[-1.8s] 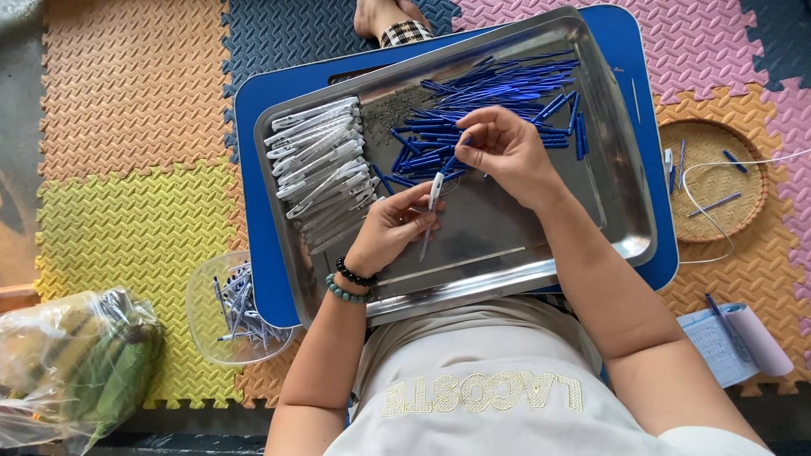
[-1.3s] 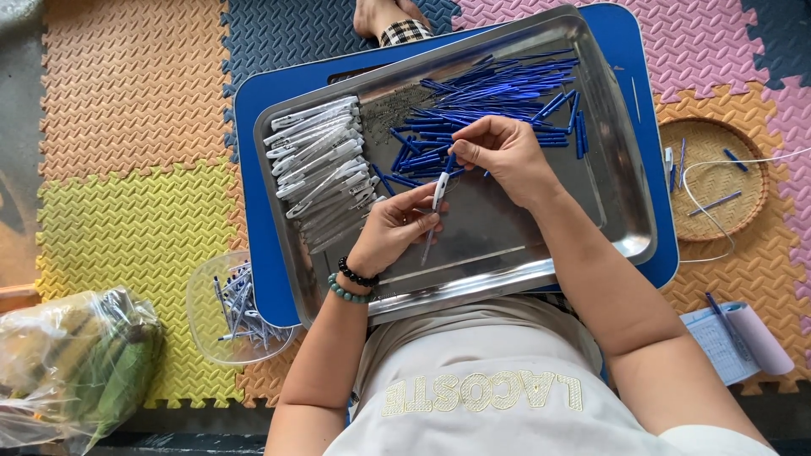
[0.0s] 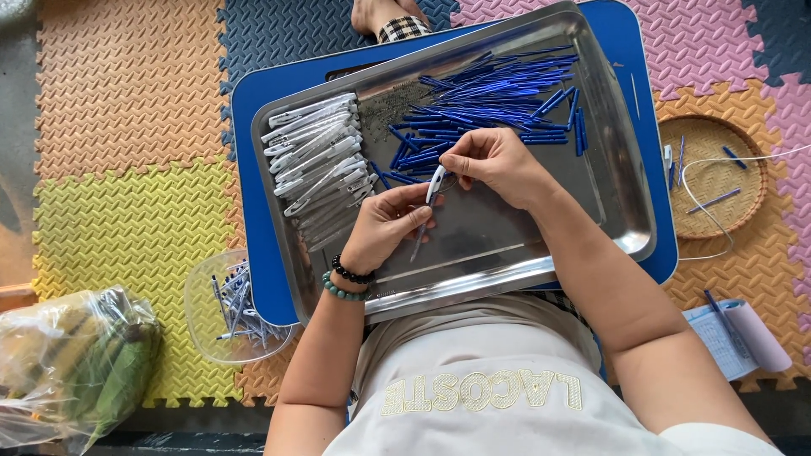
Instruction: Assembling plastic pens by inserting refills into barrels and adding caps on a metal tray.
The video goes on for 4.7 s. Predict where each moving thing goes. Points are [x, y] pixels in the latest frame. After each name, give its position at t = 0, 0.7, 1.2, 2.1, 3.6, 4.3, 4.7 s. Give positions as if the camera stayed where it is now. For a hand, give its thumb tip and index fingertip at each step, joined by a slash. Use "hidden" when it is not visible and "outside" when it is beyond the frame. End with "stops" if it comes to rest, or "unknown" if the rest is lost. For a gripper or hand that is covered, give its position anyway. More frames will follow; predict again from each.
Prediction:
clear pen barrel with white clip: [427, 210] [424, 208] [416, 198] [210, 245] hidden hidden hidden
short blue pen plunger: [442, 167] [439, 163] [432, 152] hidden hidden hidden hidden
left hand: [427, 210]/[429, 183] [423, 209]/[426, 182] [415, 204]/[420, 177] [214, 248]/[200, 235] [432, 206]/[435, 179] stops
right hand: [444, 162]/[445, 161] [443, 159]/[438, 157] [444, 150]/[437, 146] [380, 289]/[387, 286] [458, 146]/[463, 138] [439, 169]/[440, 165] [468, 130]/[465, 122]

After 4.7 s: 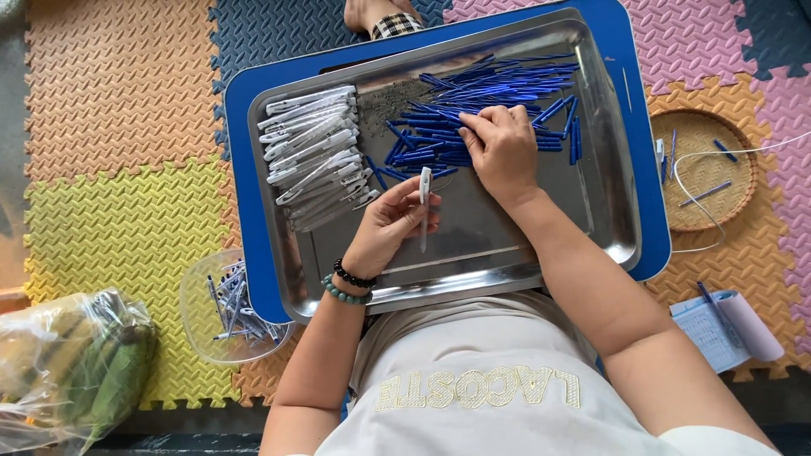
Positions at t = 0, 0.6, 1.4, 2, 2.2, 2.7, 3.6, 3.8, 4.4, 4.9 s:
clear pen barrel with white clip: [424, 208] [426, 216] [406, 208] [413, 220] [420, 225] [414, 211] [429, 234] [428, 231] [419, 219] [416, 220]
thin blue ink refill: [446, 117] [447, 122] [445, 142] [451, 155] [455, 161] hidden hidden hidden hidden hidden
short blue pen plunger: hidden hidden hidden hidden hidden [469, 167] [445, 166] [442, 175] stops
left hand: [421, 205]/[424, 175] [424, 212]/[430, 184] [400, 203]/[405, 173] [414, 216]/[421, 187] [422, 224]/[432, 196] [409, 208]/[398, 158] [427, 231]/[433, 186] [426, 228]/[431, 187] [417, 217]/[423, 187] [414, 216]/[422, 189]
right hand: [462, 127]/[459, 119] [466, 129]/[471, 134] [480, 115]/[471, 122] [476, 124]/[466, 130] [469, 136]/[464, 127] [462, 175]/[464, 165] [440, 179]/[438, 145] [443, 159]/[444, 149] [439, 166]/[434, 167] [438, 171]/[434, 170]

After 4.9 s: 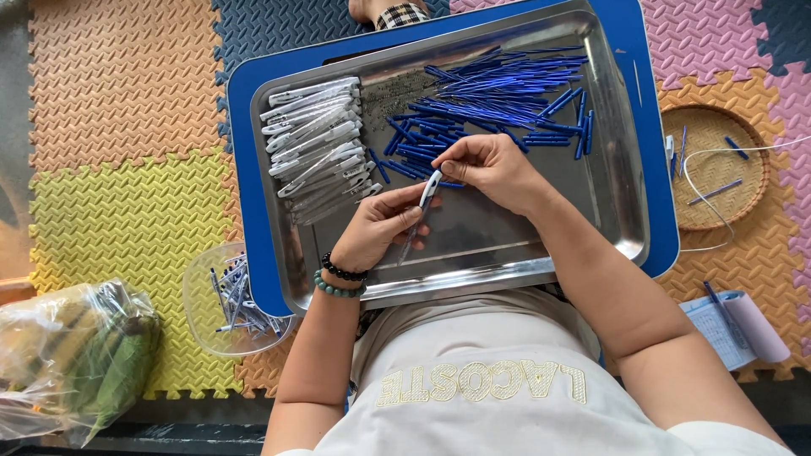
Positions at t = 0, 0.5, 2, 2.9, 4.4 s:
small metal spring: hidden hidden [382, 100] [412, 117] [392, 158]
left hand: [417, 211]/[425, 184] [415, 208]/[420, 175] [293, 199]/[289, 188] [378, 156]/[382, 135] [396, 167]/[395, 158]
right hand: [442, 165]/[437, 164] [441, 155]/[433, 154] [388, 104]/[385, 94] [422, 120]/[411, 105] [402, 150]/[406, 165]

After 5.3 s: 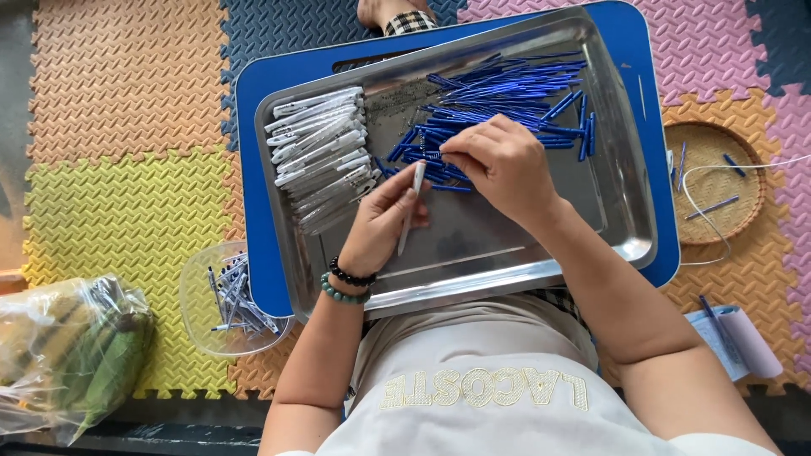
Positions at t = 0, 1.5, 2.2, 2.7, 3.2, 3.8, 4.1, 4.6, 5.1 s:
clear pen barrel with white clip: [411, 208] [422, 215] [423, 221] [415, 229] [416, 234] [418, 219] [419, 216] [424, 219] [426, 223]
thin blue ink refill: hidden hidden [481, 122] [458, 158] [456, 169] hidden hidden hidden hidden
short blue pen plunger: [451, 189] [451, 189] [451, 189] [451, 189] [451, 189] [451, 189] [449, 185] [439, 166] [439, 162]
left hand: [411, 191]/[418, 162] [414, 198]/[420, 160] [418, 204]/[421, 168] [411, 205]/[421, 169] [418, 213]/[430, 178] [409, 203]/[407, 154] [409, 201]/[412, 160] [420, 206]/[425, 167] [419, 209]/[426, 173]
right hand: [441, 151]/[441, 148] [517, 132]/[521, 125] [505, 127]/[513, 132] [487, 134]/[480, 136] [480, 141]/[470, 141] [464, 186]/[464, 178] [459, 186]/[458, 180] [450, 158]/[448, 157] [447, 146]/[451, 135]

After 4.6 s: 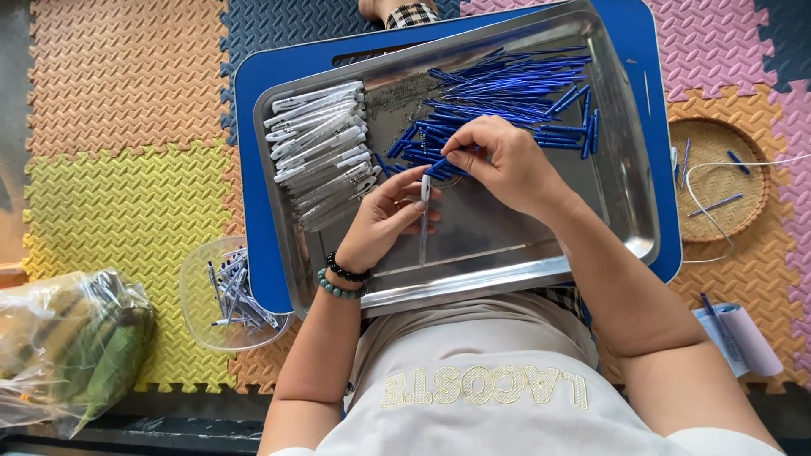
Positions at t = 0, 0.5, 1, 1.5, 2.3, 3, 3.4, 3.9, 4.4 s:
clear pen barrel with white clip: [424, 218] [426, 222] [425, 221] [417, 218] [416, 220] [417, 215] [412, 212] [404, 206] [199, 244]
left hand: [420, 204]/[425, 166] [420, 208]/[426, 172] [420, 207]/[427, 177] [412, 200]/[419, 174] [413, 198]/[422, 175] [412, 194]/[422, 175] [407, 190]/[418, 172] [398, 183]/[407, 164] [199, 246]/[193, 230]
right hand: [451, 157]/[449, 156] [448, 144]/[452, 134] [434, 154]/[431, 148] [426, 165]/[426, 165] [426, 169]/[424, 166] [435, 156]/[433, 158] [437, 153]/[430, 164] [464, 127]/[454, 128] [441, 143]/[424, 143]

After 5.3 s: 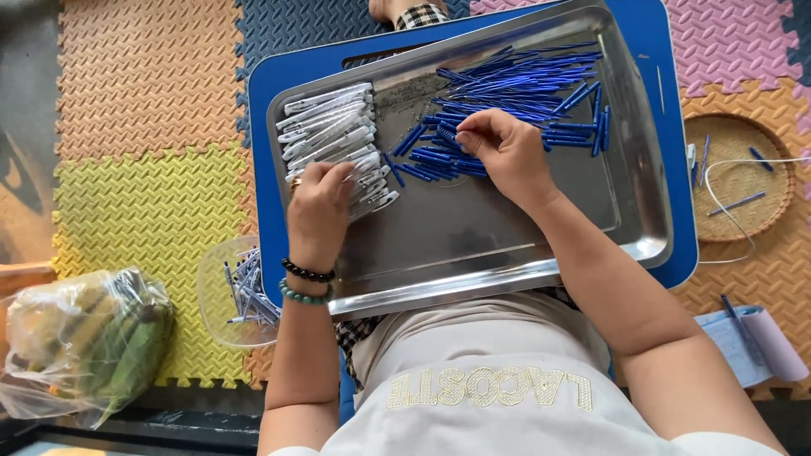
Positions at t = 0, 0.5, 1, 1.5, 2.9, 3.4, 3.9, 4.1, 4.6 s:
clear pen barrel with white clip: [337, 181] [431, 196] [430, 197] [427, 202] [431, 220] [422, 213] [422, 211] [418, 206] [427, 212]
short blue pen plunger: hidden hidden hidden [513, 175] hidden [516, 172] [456, 146] [464, 133] [436, 151]
left hand: [350, 181]/[354, 168] [435, 197]/[433, 180] [434, 197]/[431, 180] [430, 202]/[421, 184] [432, 220]/[440, 184] [422, 209]/[417, 155] [420, 207]/[409, 153] [414, 200]/[399, 147] [424, 209]/[416, 154]
right hand: [461, 134]/[459, 132] [452, 139]/[453, 136] [456, 142]/[450, 142] [504, 116]/[509, 112] [466, 144]/[464, 134] [526, 168]/[519, 164] [452, 154]/[460, 139] [458, 128]/[469, 126] [426, 153]/[428, 154]

